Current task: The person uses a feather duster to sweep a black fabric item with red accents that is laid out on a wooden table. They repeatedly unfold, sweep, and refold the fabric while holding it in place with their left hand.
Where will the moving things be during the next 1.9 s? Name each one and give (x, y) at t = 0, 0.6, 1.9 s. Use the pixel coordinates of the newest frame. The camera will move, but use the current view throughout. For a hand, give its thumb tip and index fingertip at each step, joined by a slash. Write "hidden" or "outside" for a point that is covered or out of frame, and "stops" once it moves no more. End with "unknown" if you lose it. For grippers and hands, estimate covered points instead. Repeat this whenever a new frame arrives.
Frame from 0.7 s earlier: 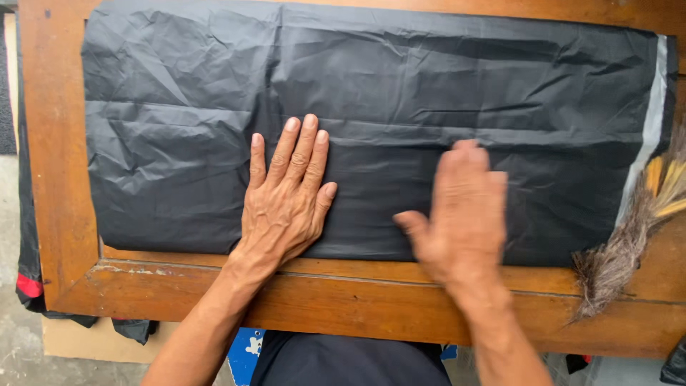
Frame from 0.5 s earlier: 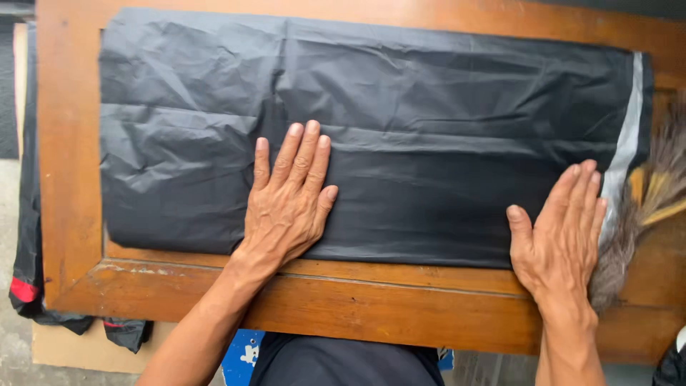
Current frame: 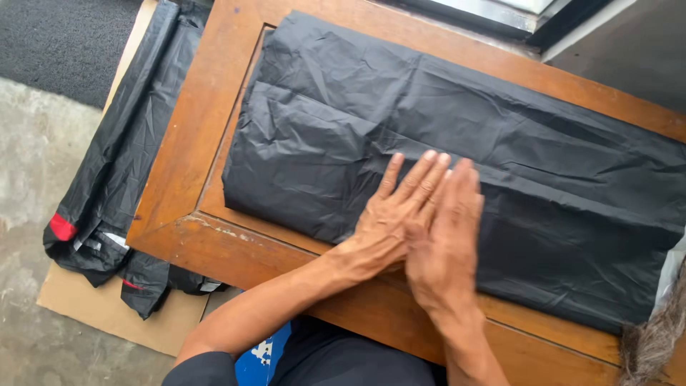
black folded fabric with silver stripe: (445, 172) (425, 152) (456, 171)
left hand: (441, 213)/(452, 173) (317, 165)/(307, 119) (340, 64)/(337, 18)
right hand: (409, 223)/(457, 171) (385, 214)/(436, 164) (376, 167)/(418, 122)

